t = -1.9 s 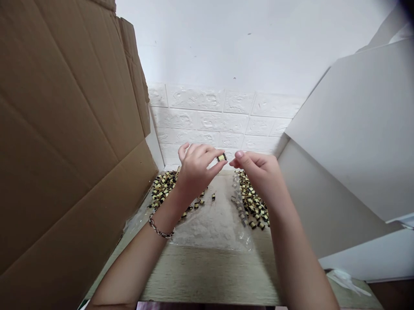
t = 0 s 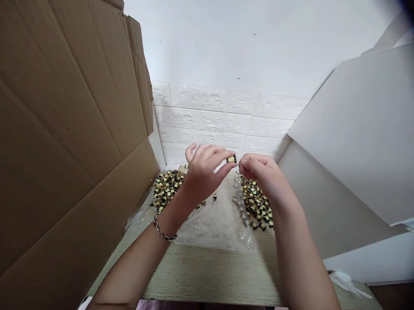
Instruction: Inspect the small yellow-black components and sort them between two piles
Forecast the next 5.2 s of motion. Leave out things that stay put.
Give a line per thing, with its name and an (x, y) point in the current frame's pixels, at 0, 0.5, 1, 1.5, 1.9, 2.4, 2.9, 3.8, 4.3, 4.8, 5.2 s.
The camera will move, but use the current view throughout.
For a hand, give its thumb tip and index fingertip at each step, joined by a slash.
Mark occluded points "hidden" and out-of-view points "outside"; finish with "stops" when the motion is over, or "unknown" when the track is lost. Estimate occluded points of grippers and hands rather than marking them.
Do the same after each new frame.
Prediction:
small yellow-black component: (231, 159) (237, 162) (236, 169) (236, 169) (233, 166) (230, 160) (225, 157) (231, 158) stops
left hand: (235, 163)/(234, 156) (237, 166)/(240, 164) (235, 166)/(243, 173) (238, 167)/(238, 177) (233, 162)/(241, 169) (229, 155)/(234, 163) (224, 153)/(229, 155) (231, 159)/(238, 160) (232, 159)/(239, 161) (232, 160)/(236, 165) (232, 160)/(235, 166)
right hand: (242, 163)/(243, 174) (243, 165)/(245, 176) (247, 165)/(250, 174) (242, 165)/(242, 174) (241, 165)/(242, 175) (239, 162)/(236, 170) (249, 153)/(244, 151) (239, 159)/(232, 159) stops

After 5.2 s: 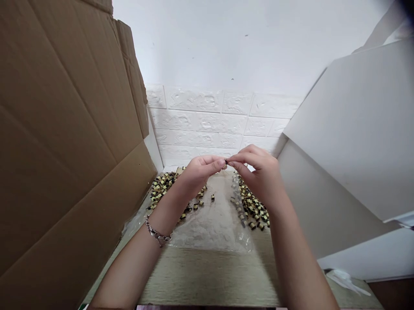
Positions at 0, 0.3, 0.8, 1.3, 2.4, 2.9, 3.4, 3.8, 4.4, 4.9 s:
left hand: (226, 162)/(230, 167) (226, 162)/(230, 166) (230, 165)/(230, 159) (230, 165)/(231, 156) (230, 167)/(230, 158) (231, 166)/(230, 157) (229, 166)/(228, 158) (229, 164)/(227, 156) stops
right hand: (231, 162)/(227, 163) (231, 163)/(227, 164) (244, 150)/(234, 156) (239, 157)/(237, 168) (241, 158)/(239, 165) (244, 155)/(243, 163) (238, 158)/(236, 167) (244, 150)/(236, 156) (235, 159)/(231, 162) (235, 158)/(232, 162)

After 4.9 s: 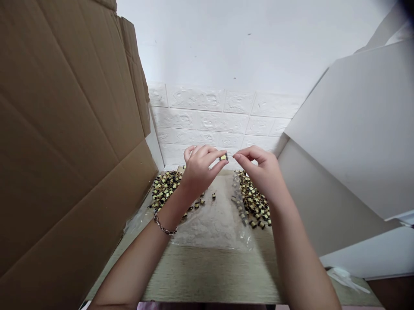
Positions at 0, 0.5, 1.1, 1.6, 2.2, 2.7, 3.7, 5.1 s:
right hand: (237, 156)/(234, 161) (239, 151)/(237, 155) (227, 154)/(225, 157) (228, 153)/(227, 162) (230, 152)/(231, 165) (230, 152)/(227, 158) (235, 152)/(237, 158) (236, 151)/(231, 158)

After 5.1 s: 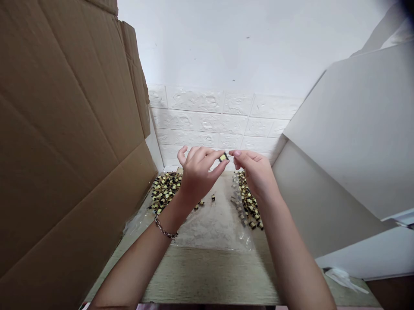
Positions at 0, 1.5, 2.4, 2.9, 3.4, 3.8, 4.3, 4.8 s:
right hand: (235, 152)/(230, 159) (235, 153)/(236, 162) (235, 155)/(235, 164) (235, 155)/(237, 165) (237, 153)/(235, 162) (237, 153)/(234, 159) stops

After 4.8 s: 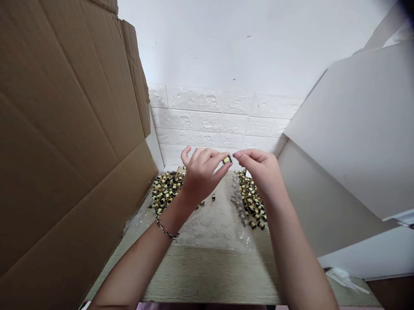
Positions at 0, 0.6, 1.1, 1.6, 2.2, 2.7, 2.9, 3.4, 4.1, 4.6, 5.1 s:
left hand: (229, 162)/(228, 157) (229, 162)/(228, 157) (230, 163)/(229, 158) (229, 162)/(229, 156) (233, 164)/(229, 157) (233, 166)/(229, 160) (235, 168)/(230, 163) (234, 169)/(231, 163) (230, 168)/(225, 167) (225, 166)/(224, 164) (227, 160)/(236, 168)
right hand: (236, 154)/(233, 157) (234, 155)/(233, 160) (236, 154)/(237, 164) (238, 153)/(241, 161) (237, 152)/(241, 166) (237, 154)/(238, 164) (237, 155)/(239, 164) (236, 155)/(239, 166) (232, 159)/(235, 167) (222, 168)/(226, 175) (233, 163)/(233, 166)

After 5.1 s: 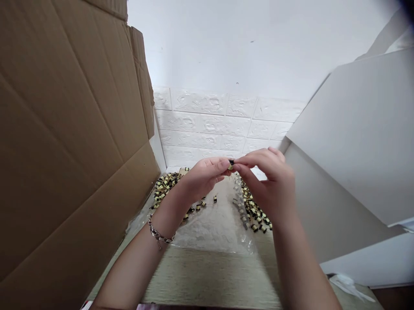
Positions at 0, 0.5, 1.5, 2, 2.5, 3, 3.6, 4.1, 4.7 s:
small yellow-black component: (231, 164) (234, 168) (235, 168) (226, 157) (233, 160) stops
left hand: (230, 162)/(239, 170) (233, 164)/(241, 171) (234, 165)/(243, 174) (231, 161)/(229, 154) (230, 165)/(232, 157) (230, 165)/(233, 157) (230, 166)/(233, 156) (232, 167)/(236, 157) (232, 165)/(233, 157)
right hand: (236, 165)/(236, 168) (239, 166)/(238, 170) (239, 166)/(243, 170) (250, 154)/(239, 168) (239, 167)/(247, 183) (244, 168)/(242, 180) (241, 168)/(251, 182) (243, 170)/(244, 175) (241, 172)/(245, 169)

